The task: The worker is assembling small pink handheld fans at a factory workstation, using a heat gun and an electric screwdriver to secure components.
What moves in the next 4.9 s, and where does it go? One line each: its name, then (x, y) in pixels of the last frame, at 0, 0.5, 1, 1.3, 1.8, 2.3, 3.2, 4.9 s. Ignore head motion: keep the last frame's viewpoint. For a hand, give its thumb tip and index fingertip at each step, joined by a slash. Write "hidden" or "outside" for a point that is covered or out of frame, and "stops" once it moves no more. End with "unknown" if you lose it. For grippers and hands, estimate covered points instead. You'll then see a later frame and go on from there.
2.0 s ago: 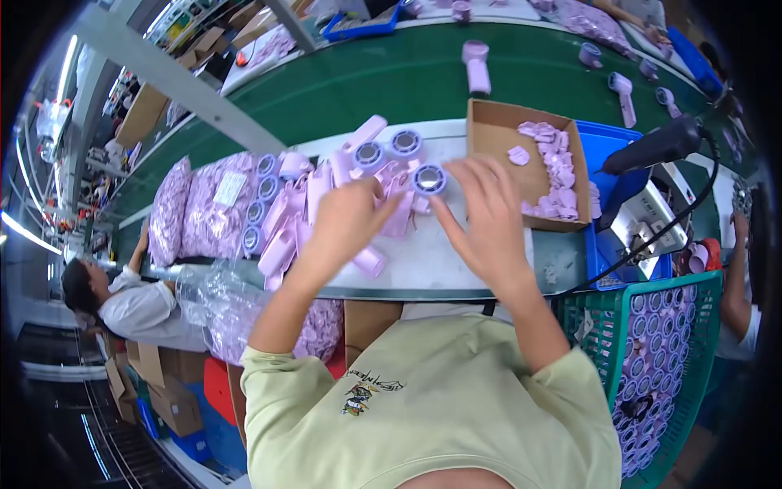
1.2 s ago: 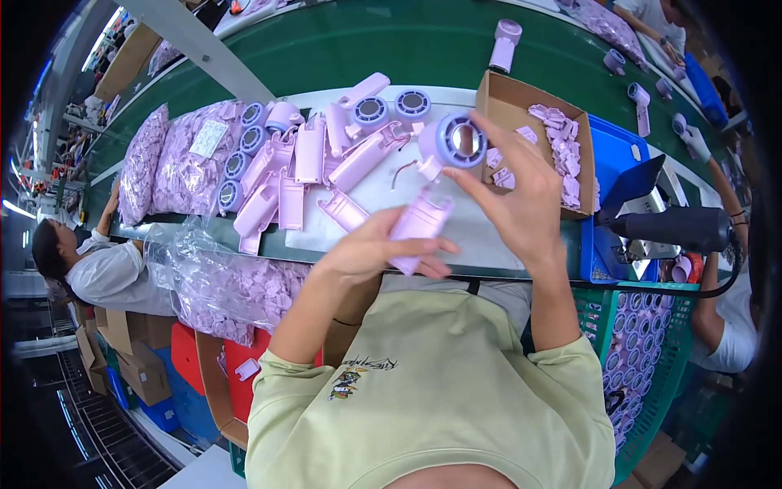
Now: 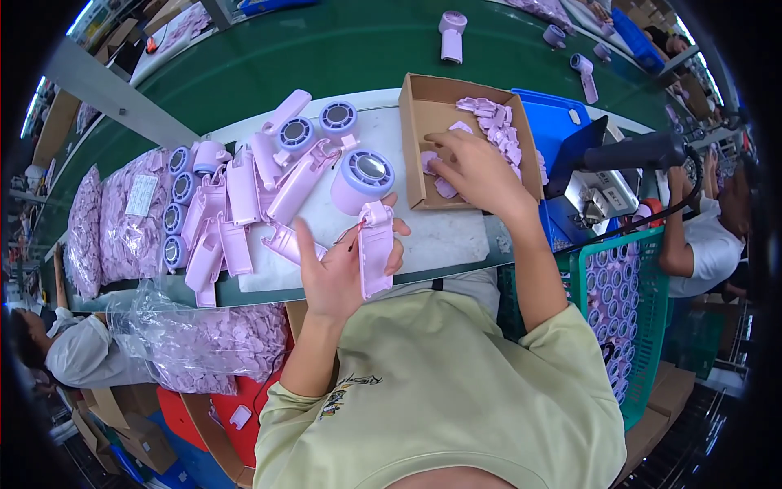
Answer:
round purple fan head: (363, 180) (378, 173) (396, 178) (402, 192) (425, 207) (422, 164) (486, 204) (484, 206)
pink handle shell: (375, 251) (404, 254) (420, 258) (445, 273) (475, 261) (443, 268) (474, 287) (480, 290)
small pink hinge cover: (431, 161) (432, 194) (406, 223) (419, 238) (433, 239) (410, 232) (470, 260) (485, 259)
black electric screwdriver: (633, 154) (633, 154) (633, 154) (633, 154) (633, 154) (659, 195) (642, 268) (592, 285)
left hand: (305, 219)/(391, 198) (392, 228)/(411, 199) (413, 246)/(422, 213) (401, 238)/(423, 221) (433, 234)/(444, 213) (409, 198)/(420, 215) (481, 233)/(488, 249) (502, 236)/(507, 250)
right hand: (440, 160)/(438, 148) (441, 215)/(442, 172) (424, 240)/(419, 218) (432, 260)/(433, 233) (435, 260)/(413, 265) (618, 165)/(630, 161) (690, 280)/(681, 253) (673, 319)/(655, 280)

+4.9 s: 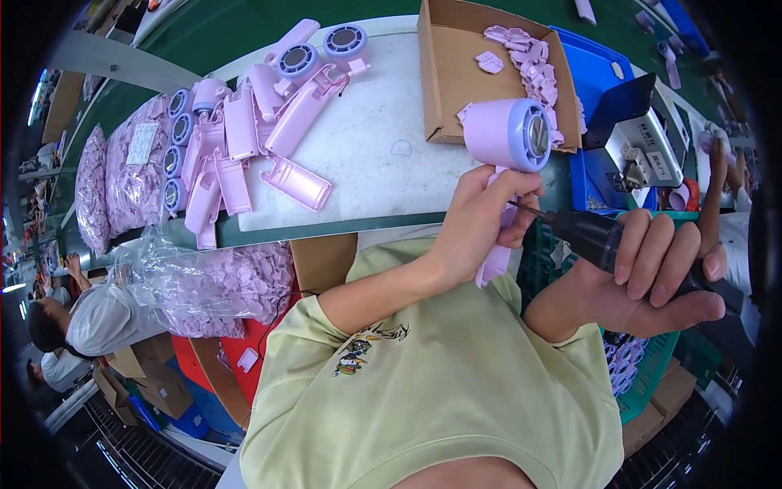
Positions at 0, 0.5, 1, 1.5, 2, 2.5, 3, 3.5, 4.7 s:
round purple fan head: (508, 134) (519, 129) outside outside stops
pink handle shell: (499, 238) (502, 227) outside outside stops
black electric screwdriver: (641, 259) (630, 245) (661, 218) (658, 163) (667, 142) (689, 127) stops
round purple fan head: (347, 45) (347, 45) (347, 45) (347, 45) (347, 45) (347, 45) (347, 45) (370, 50) (372, 83)
pink handle shell: (297, 182) (297, 182) (297, 182) (297, 182) (298, 178) (322, 166) (336, 174) (346, 168) (395, 170)
left hand: (530, 176)/(534, 194) (542, 174)/(544, 191) outside (312, 117)/(290, 100) (329, 196)/(301, 179) (351, 200)/(332, 187) (349, 194)/(327, 183) (351, 155)/(311, 149) (420, 155)/(429, 150)
right hand: (716, 328)/(710, 273) (716, 275)/(713, 231) (714, 204)/(699, 188) (679, 139)/(683, 131) (627, 132)/(695, 174) (576, 173)/(602, 166) (397, 52)/(387, 27) (382, 73)/(360, 39) (404, 109)/(385, 56)

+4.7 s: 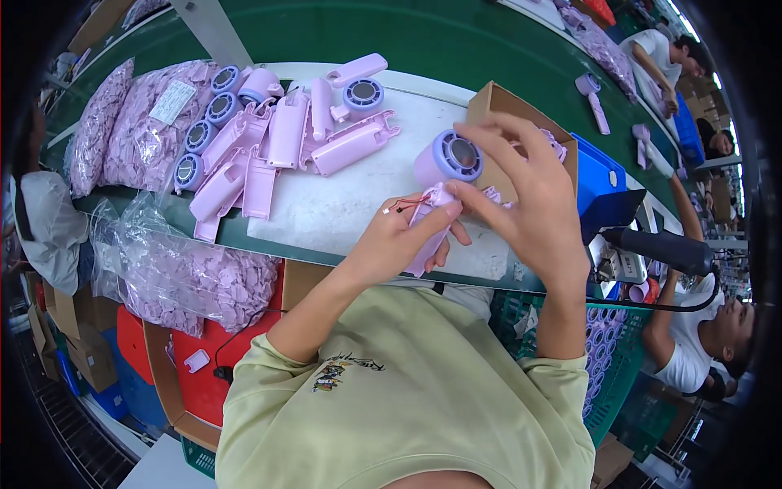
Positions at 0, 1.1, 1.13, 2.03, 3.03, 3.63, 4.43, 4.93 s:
black electric screwdriver: (660, 249) (660, 249) (660, 249) (660, 249) (663, 330) (664, 333) (628, 343) (625, 335)
round purple fan head: (451, 159) (406, 151) (412, 150) (500, 210) (432, 190) (501, 203) (550, 231) (563, 225)
pink handle shell: (430, 232) (424, 237) (426, 237) (520, 296) (441, 286) (484, 286) (515, 300) (528, 292)
small pink hinge cover: hidden (514, 160) (517, 157) (471, 269) (403, 249) (453, 255) (511, 275) (521, 268)
left hand: (457, 227)/(460, 222) (417, 229)/(441, 185) (419, 232)/(444, 187) (475, 257)/(492, 218) (395, 225)/(432, 240) (456, 229)/(476, 245) (519, 251)/(528, 273) (517, 238)/(530, 260)
right hand: (466, 189)/(469, 142) (524, 164)/(527, 151) (527, 166)/(531, 151) (484, 284)/(503, 256) (673, 309)/(680, 304) (676, 323)/(675, 305) (658, 393)/(666, 345) (664, 397)/(669, 351)

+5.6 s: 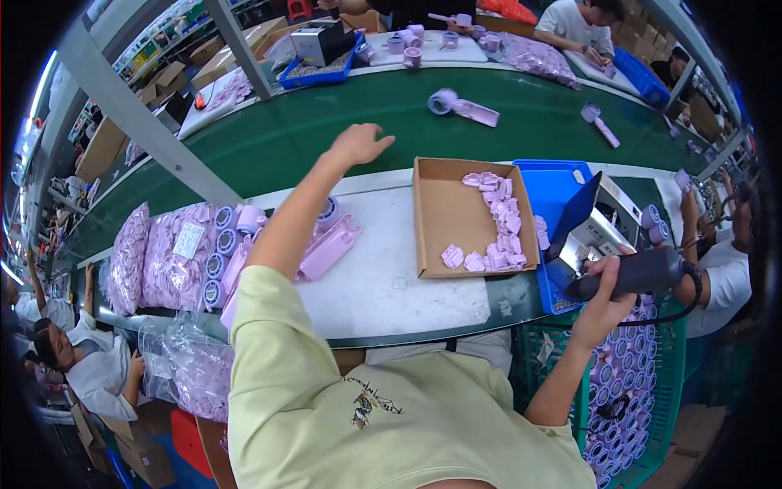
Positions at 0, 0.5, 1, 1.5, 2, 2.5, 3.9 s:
black electric screwdriver: (633, 274) (598, 223) stops
round purple fan head: (326, 210) (326, 210) (326, 203) (367, 210) (372, 242) (384, 265) (382, 251)
pink handle shell: (319, 165) (314, 154) (330, 300) (373, 284) (380, 295) (386, 334) (402, 313)
left hand: (392, 139)/(376, 133) (331, 161)/(317, 144) (346, 309)/(317, 287) (390, 294)/(390, 277) (401, 286)/(411, 275) (409, 326)/(419, 290) (397, 309)/(411, 271)
right hand: (615, 259)/(624, 246) (400, 254)/(406, 230) (328, 221)/(321, 193) (385, 229)/(366, 187) (409, 257)/(377, 224) (420, 313)/(403, 307) (471, 265)/(462, 255)

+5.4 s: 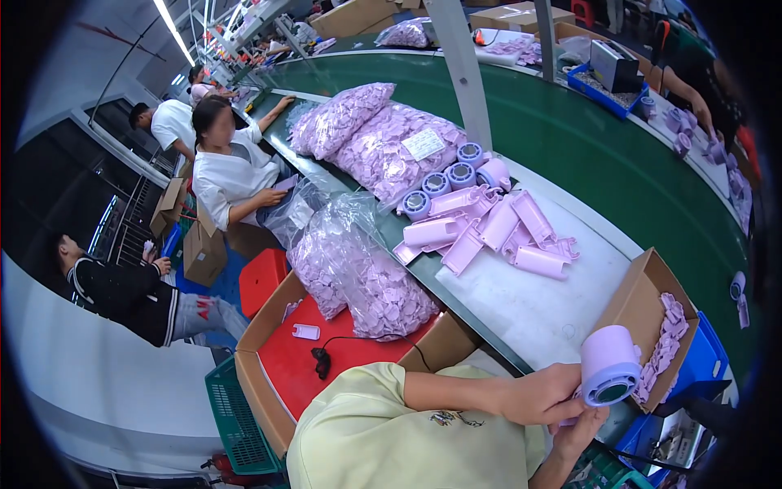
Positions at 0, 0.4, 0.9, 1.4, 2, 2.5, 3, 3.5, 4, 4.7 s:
black electric screwdriver: (709, 418) (709, 418) (703, 430) hidden hidden (657, 474) (652, 462) (655, 474) hidden (707, 419)
round purple fan head: (610, 364) (601, 347) (575, 291) (680, 363) (675, 398) (650, 388) (641, 393) (658, 376) (667, 199) (657, 193)
pink handle shell: (569, 413) (569, 408) (541, 365) (681, 406) (665, 428) (613, 426) (600, 431) (617, 418) (669, 228) (670, 187)
small pink hinge cover: hidden hidden hidden hidden (573, 398) (593, 416) (584, 426) (605, 407) hidden hidden
pink handle shell: (539, 262) (539, 262) (539, 262) (539, 262) (539, 262) (539, 262) (539, 262) (539, 262) (539, 262) (555, 284)
left hand: (584, 407)/(597, 393) (603, 383)/(604, 389) (576, 332)/(572, 341) (575, 353)/(580, 358) (596, 389)/(590, 400) (618, 408)/(609, 421) (614, 417)/(601, 429) (623, 411)/(613, 422) (645, 210)/(631, 194) (552, 288)/(565, 275)
right hand: (592, 404)/(584, 387) (589, 389)/(581, 381) unknown

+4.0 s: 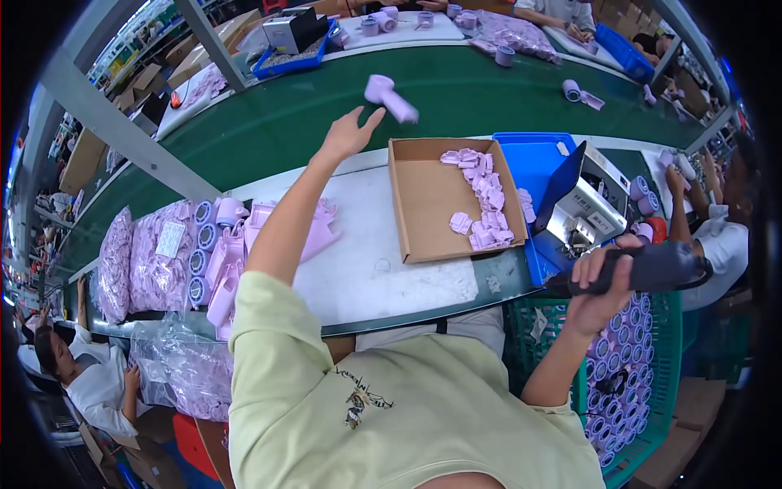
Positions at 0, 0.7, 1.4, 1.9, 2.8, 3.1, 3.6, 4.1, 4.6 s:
black electric screwdriver: (633, 270) (582, 198) stops
round purple fan head: (380, 89) (339, 100) stops
pink handle shell: (401, 109) (347, 83) stops
pink handle shell: (318, 242) (340, 243) (320, 243) stops
round purple fan head: (229, 211) (229, 211) (234, 200) (282, 163) (342, 179) stops
pair of purple fan heads: (205, 225) (205, 225) (205, 225) (205, 225) (205, 225) (210, 222) (218, 222) (242, 177) (344, 229)
round purple fan head: (198, 262) (198, 262) (198, 262) (198, 262) (200, 259) (206, 249) (205, 246) (209, 240) (199, 229)
left hand: (378, 114)/(359, 114) (346, 245)/(346, 227) (387, 280)/(377, 257) (183, 286)/(175, 281) (208, 273)/(187, 264) (217, 262)/(198, 253) (216, 254)/(202, 241) (220, 245)/(202, 232) (208, 237)/(189, 218)
right hand: (627, 258)/(619, 241) (571, 217)/(618, 212) (244, 207)/(227, 197) (293, 164)/(290, 149) (277, 175)/(266, 154) (218, 242)/(201, 207) (232, 242)/(220, 219) (247, 187)/(236, 161) (366, 261)/(340, 227)

